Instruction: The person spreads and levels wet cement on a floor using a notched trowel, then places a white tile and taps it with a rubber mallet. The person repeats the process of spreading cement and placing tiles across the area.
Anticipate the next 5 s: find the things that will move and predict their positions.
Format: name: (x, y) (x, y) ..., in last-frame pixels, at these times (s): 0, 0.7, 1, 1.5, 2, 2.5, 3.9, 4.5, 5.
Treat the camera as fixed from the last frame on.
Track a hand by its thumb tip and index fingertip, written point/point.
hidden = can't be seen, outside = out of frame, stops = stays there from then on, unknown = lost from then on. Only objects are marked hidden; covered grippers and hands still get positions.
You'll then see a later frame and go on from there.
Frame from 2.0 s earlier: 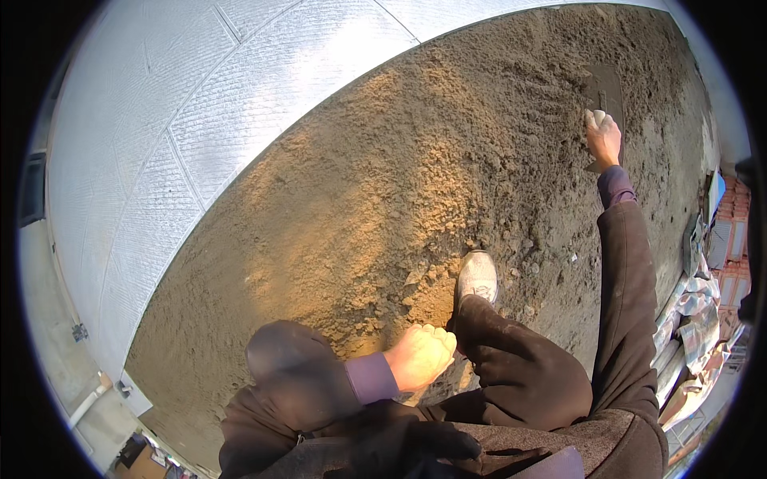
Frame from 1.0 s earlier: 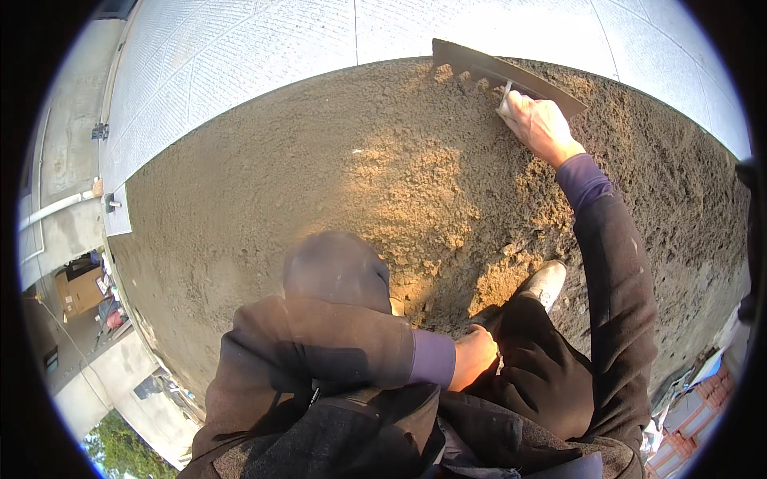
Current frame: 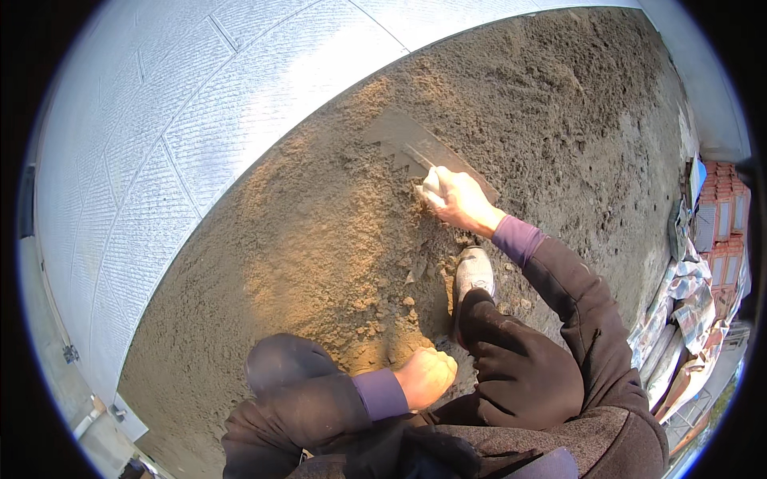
notched metal trowel with a pale handle: (429, 160) (460, 172) (523, 225) (547, 355) (546, 448) (641, 349) (634, 157) (610, 134) (625, 108)
left hand: (447, 382)/(443, 372) (482, 385)/(472, 371) (465, 420)/(459, 419) outside outside/(273, 478) outside (622, 283)/(607, 277) (635, 183)/(629, 181) (619, 209)/(613, 199)
right hand: (420, 191)/(434, 184) (467, 199)/(478, 211) (502, 246)/(511, 247) (513, 476)/(515, 477) (527, 470)/(525, 471) (630, 367)/(628, 361) (628, 162)/(628, 168) (601, 139)/(605, 143) (614, 113)/(619, 116)

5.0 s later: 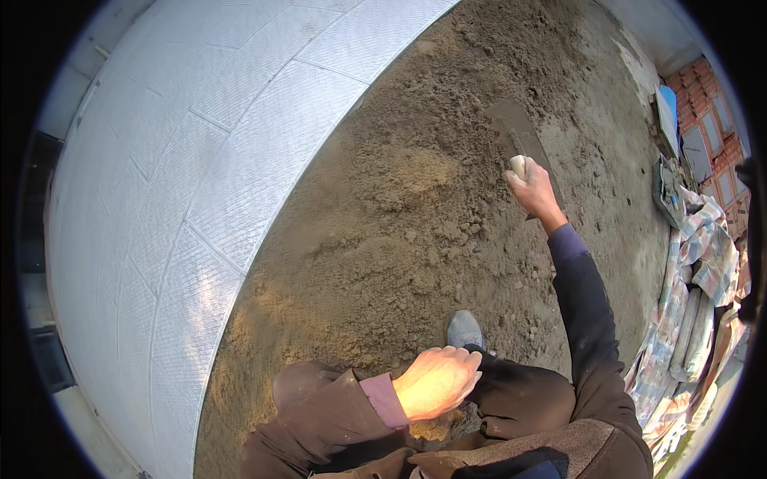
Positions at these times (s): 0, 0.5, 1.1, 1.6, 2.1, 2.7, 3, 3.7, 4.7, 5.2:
notched metal trowel with a pale handle: (524, 152) (486, 124) (456, 180) (400, 187) (368, 202) (450, 230) (485, 244) (438, 265) (431, 239) (452, 117)
left hand: (477, 377)/(469, 367) (433, 390)/(429, 363) (457, 389)/(455, 364) (452, 387)/(446, 368) (447, 394)/(440, 374) (432, 406)/(429, 381) (437, 408)/(437, 382) (436, 400)/(435, 373) (436, 395)/(434, 371) (432, 390)/(426, 366)
right hand: (508, 172)/(519, 168) (466, 141)/(474, 135) (438, 203)/(449, 195) (402, 222)/(406, 204) (382, 237)/(380, 226) (439, 263)/(451, 256) (463, 273)/(476, 264) (433, 307)/(441, 297) (436, 284)/(439, 271) (432, 142)/(455, 139)

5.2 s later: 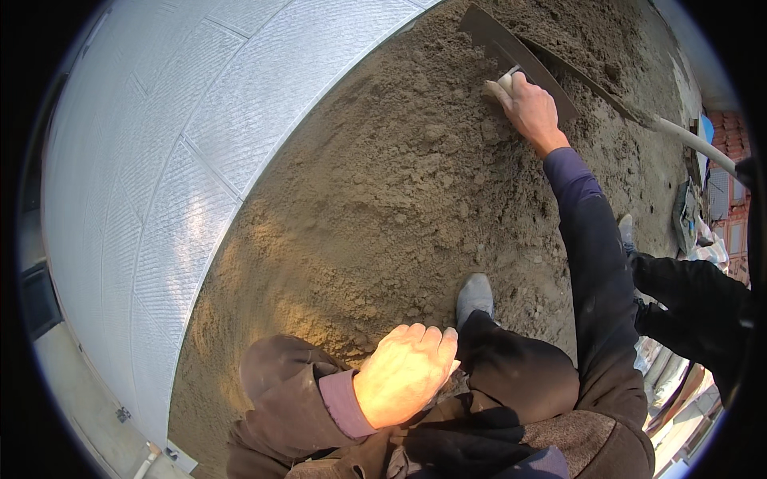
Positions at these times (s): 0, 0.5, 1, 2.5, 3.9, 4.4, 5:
notched metal trowel with a pale handle: (516, 65) (456, 155) (382, 218) (285, 253) (397, 123) (362, 223) (288, 243)
left hand: (451, 367)/(450, 339) (447, 379)/(450, 356) (450, 399)/(453, 387) (470, 420)/(466, 407) (461, 406)/(457, 394) (459, 412)/(460, 399) (466, 416)/(470, 402)
right hand: (490, 85)/(514, 89) (450, 203)/(474, 191) (386, 261)/(411, 247) (277, 261)/(298, 270) (385, 139)/(401, 145) (370, 239)/(386, 245) (277, 250)/(297, 266)

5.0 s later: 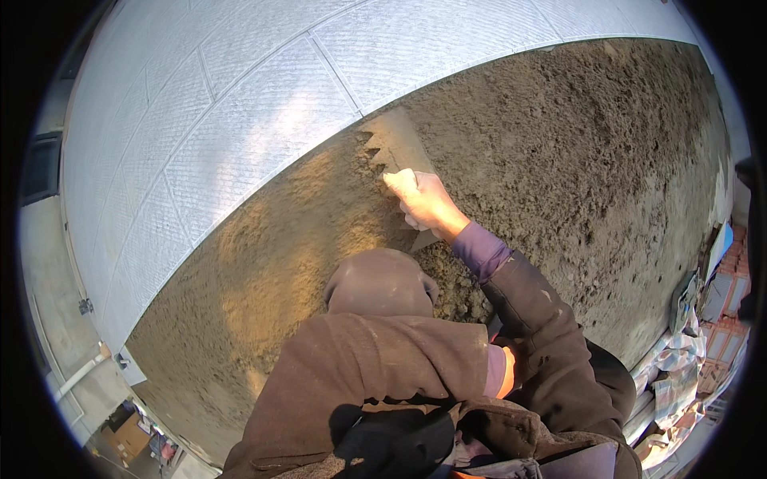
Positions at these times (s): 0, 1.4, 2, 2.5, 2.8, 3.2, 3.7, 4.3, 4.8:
notched metal trowel with a pale handle: (403, 171) (605, 151) (560, 103) (556, 102) (657, 130) (638, 117) (618, 105) (563, 105) (532, 120)
left hand: (492, 391)/(494, 380) (491, 360)/(493, 349) (507, 338)/(508, 330) (523, 318)/(522, 315) (527, 314)/(533, 299) (537, 310)/(542, 292) (529, 325)/(537, 308) (524, 340)/(526, 328) (518, 332)/(524, 318)
right hand: (389, 173)/(399, 197) (626, 141)/(609, 153) (566, 85)/(561, 106) (550, 114)/(558, 127) (645, 116)/(646, 132) (621, 108)/(625, 125) (598, 107)/(609, 120) (540, 125)/(559, 132) (520, 135)/(532, 143)

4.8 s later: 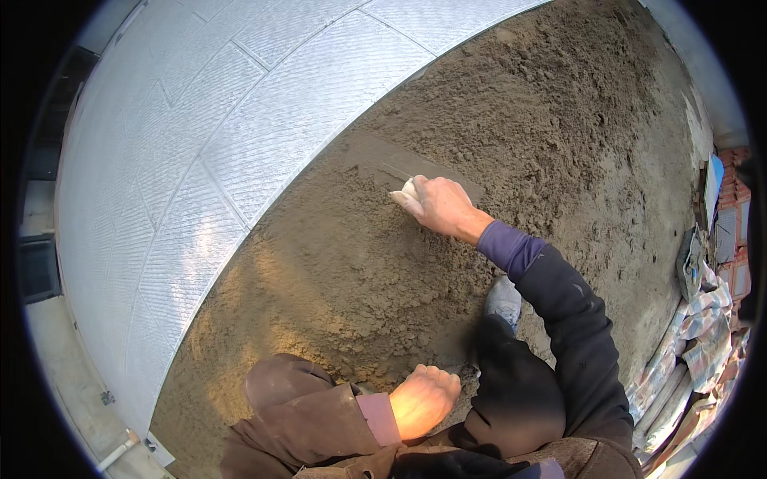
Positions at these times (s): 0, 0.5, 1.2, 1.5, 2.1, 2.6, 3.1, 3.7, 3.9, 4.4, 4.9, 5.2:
notched metal trowel with a pale handle: (410, 171) (497, 74) (410, 193) (376, 254) (554, 107) (505, 174) (373, 300) (498, 96) (495, 103) (410, 156) (518, 145) (543, 198)
left hand: (439, 402)/(444, 387) (449, 376)/(453, 357) (438, 404)/(438, 397) (439, 399)/(446, 385) (444, 382)/(447, 358) (444, 399)/(456, 372) (441, 400)/(448, 383) (443, 378)/(444, 370) (447, 376)/(449, 368) (450, 378)/(452, 370) (460, 391)/(464, 365) (502, 403)/(506, 390)
right hand: (396, 197)/(421, 195) (489, 87)/(509, 101) (393, 236)/(417, 230) (370, 290)/(391, 276) (541, 115)/(555, 127) (489, 209)/(508, 204) (376, 343)/(394, 324) (484, 102)/(500, 115) (493, 77)/(497, 104) (408, 143)/(420, 173) (509, 158)/(517, 176) (564, 194)/(547, 210)

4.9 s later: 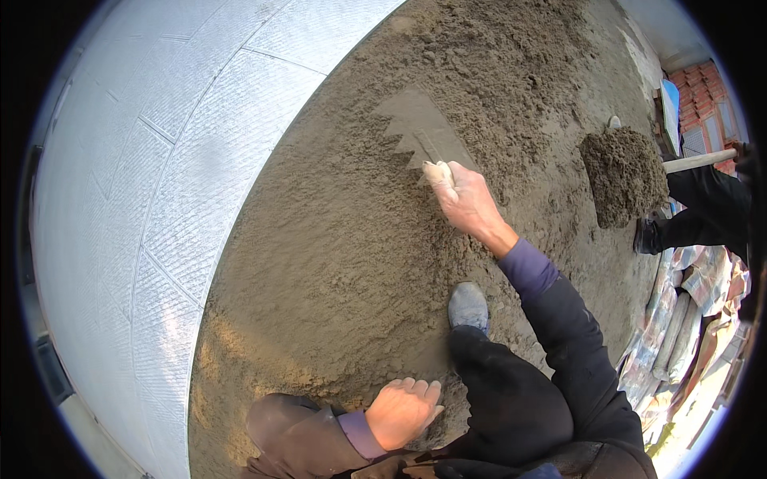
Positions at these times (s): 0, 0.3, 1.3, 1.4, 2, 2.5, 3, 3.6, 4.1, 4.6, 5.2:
notched metal trowel with a pale handle: (433, 150) (475, 200) (574, 441) (557, 470) (631, 348) (693, 285) (621, 300) (641, 163) (590, 42) (503, 34) (456, 48)
left hand: (436, 415)/(433, 390) (466, 435)/(472, 418) outside/(311, 471) (333, 476)/(330, 457) (643, 187)/(620, 198) (641, 190)/(635, 197) (635, 172)/(631, 173) (632, 211)/(625, 203) (607, 193)/(605, 190) (606, 140)/(605, 132) (591, 158)/(582, 157)
right hand: (424, 170)/(442, 182) (498, 190)/(484, 212) (569, 450)/(561, 460) outside (632, 360)/(617, 373) (673, 288)/(673, 290) (604, 298)/(604, 305) (646, 166)/(640, 173) (595, 41)/(601, 59) (510, 19)/(516, 43) (467, 31)/(475, 58)

